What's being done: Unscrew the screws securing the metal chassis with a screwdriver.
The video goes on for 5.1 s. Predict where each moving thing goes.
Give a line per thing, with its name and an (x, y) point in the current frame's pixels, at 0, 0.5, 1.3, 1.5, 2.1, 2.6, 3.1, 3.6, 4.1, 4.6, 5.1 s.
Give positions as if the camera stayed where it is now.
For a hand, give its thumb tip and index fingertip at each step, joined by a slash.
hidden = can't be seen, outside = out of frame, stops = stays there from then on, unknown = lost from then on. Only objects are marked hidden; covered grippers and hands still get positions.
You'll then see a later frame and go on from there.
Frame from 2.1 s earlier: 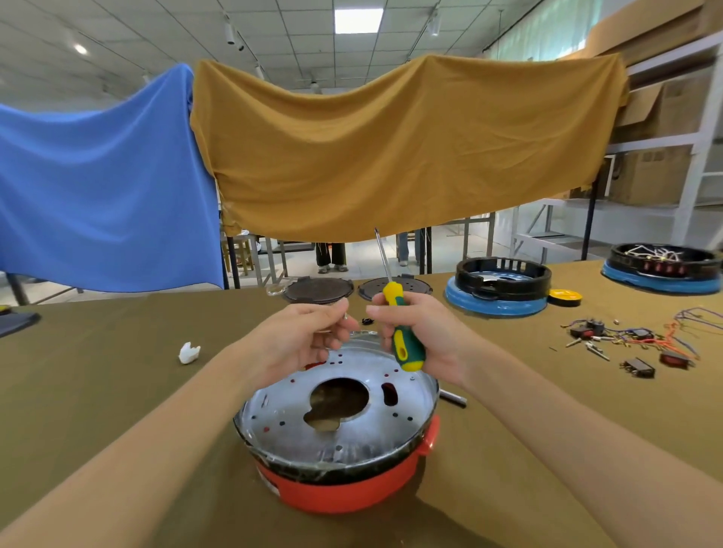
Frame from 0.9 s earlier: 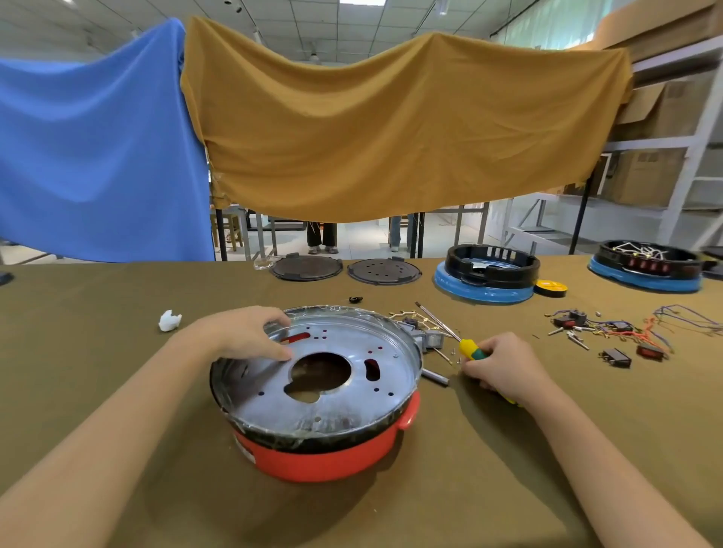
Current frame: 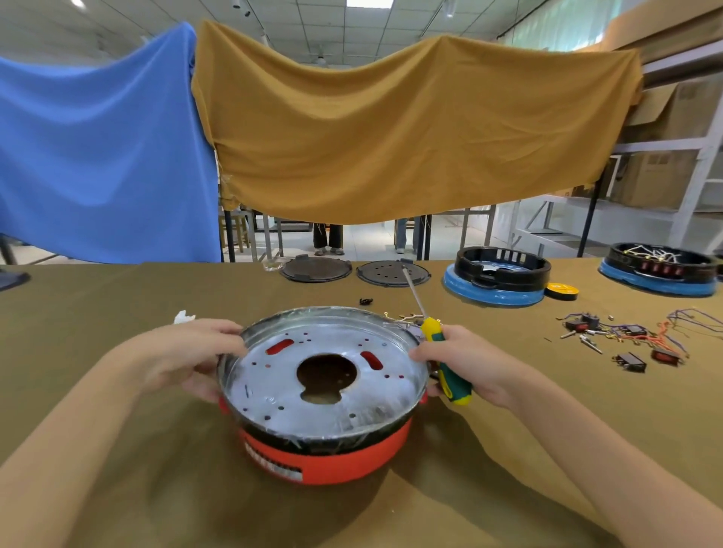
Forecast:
green and yellow screwdriver: (434, 333) (428, 319) (395, 308) (400, 307) (417, 311) (413, 308) (411, 306) (359, 271) stops
round metal chassis: (323, 376) (325, 378) (342, 391) stops
red plastic housing ring: (325, 464) (323, 468) (335, 487) stops
left hand: (251, 357)/(258, 355) (264, 327)/(276, 327) (284, 336)/(311, 325) (281, 346)/(311, 331) (284, 348)/(312, 331) (281, 350)/(311, 332) stops
right hand: (407, 354)/(406, 356) (413, 355)/(420, 341) (395, 313)/(402, 301) (401, 301)/(405, 303) (418, 300)/(422, 303) (414, 298)/(420, 303) (412, 297)/(419, 302) (345, 239)/(355, 238) (333, 222)/(355, 221) (325, 224)/(366, 226) (349, 233)/(344, 230)

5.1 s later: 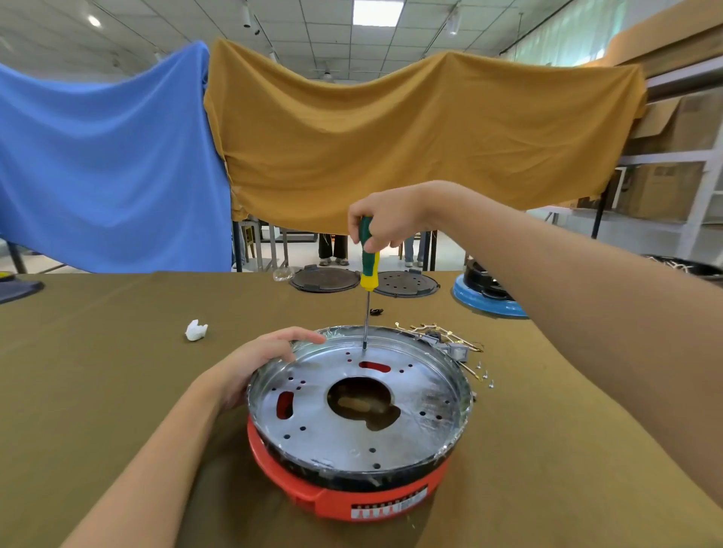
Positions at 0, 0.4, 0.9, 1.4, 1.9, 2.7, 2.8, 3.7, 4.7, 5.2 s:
right hand: (363, 244)/(358, 240) (339, 244)/(346, 240) (335, 244)/(346, 241) (339, 238)/(356, 240) (344, 239)/(341, 242) (343, 236)/(380, 238) (352, 240)/(357, 237) (375, 242)/(352, 234) (343, 239)/(362, 234) (356, 232)/(360, 225)

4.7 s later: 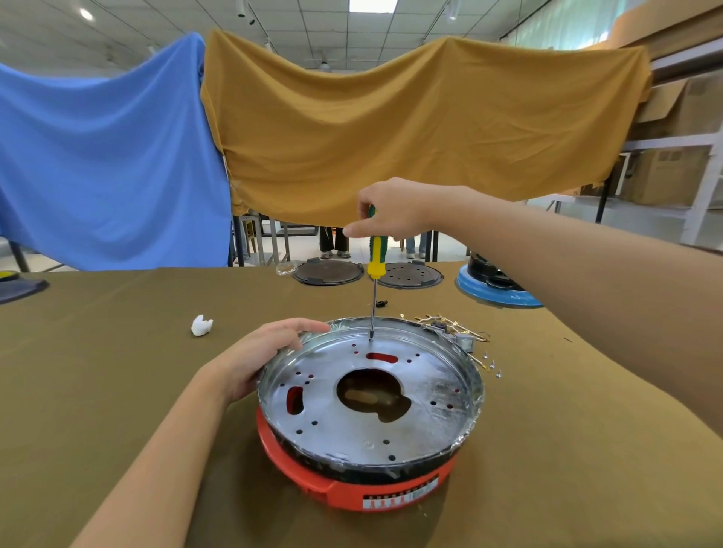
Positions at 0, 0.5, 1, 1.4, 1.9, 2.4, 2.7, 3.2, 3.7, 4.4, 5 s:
green and yellow screwdriver: (376, 267) (377, 261) (401, 249) (420, 254) (422, 290) (450, 282) (472, 293) (496, 292) (523, 362) (482, 382) (473, 411)
round metal chassis: (369, 397) (375, 397) (375, 398) (375, 398) (375, 398) (375, 398) (375, 398) (375, 398) (367, 393) (327, 344) (277, 304)
red plastic housing ring: (357, 493) (357, 493) (357, 493) (357, 493) (357, 493) (357, 493) (357, 493) (357, 493) (357, 493) (361, 432) (359, 420)
small dark screw: (371, 334) (371, 331) (347, 316) (347, 313) (330, 306) hidden hidden hidden hidden hidden hidden
left hand: (300, 347)/(330, 331) (305, 349)/(332, 334) (354, 327)/(351, 304) (350, 318)/(352, 318) (330, 308)/(332, 312) (303, 298)/(307, 301) (400, 308)/(408, 307) (451, 314)/(459, 331) (308, 349)/(299, 342) (249, 339)/(253, 338) (220, 355)/(219, 353)
right hand: (348, 231)/(367, 225) (361, 224)/(365, 216) (405, 210)/(413, 209) (428, 218)/(438, 220) (445, 263)/(452, 270) (474, 276)/(476, 280) (448, 313)/(440, 303) (455, 307)/(461, 318) (498, 379)/(517, 379) (455, 382)/(478, 380) (440, 370)/(442, 375)

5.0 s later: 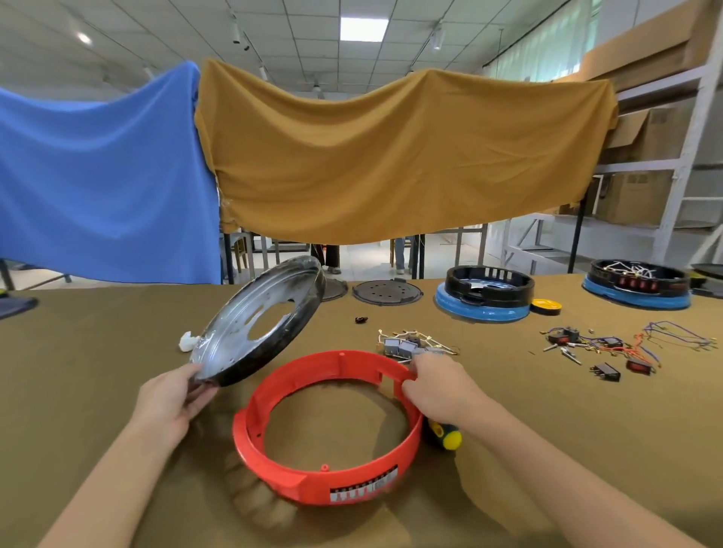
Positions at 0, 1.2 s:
round metal chassis: (260, 321) (268, 352)
red plastic housing ring: (329, 425) (392, 340)
left hand: (206, 368)/(204, 366) (234, 363)/(223, 370)
right hand: (408, 380)/(410, 385) (454, 337)/(458, 334)

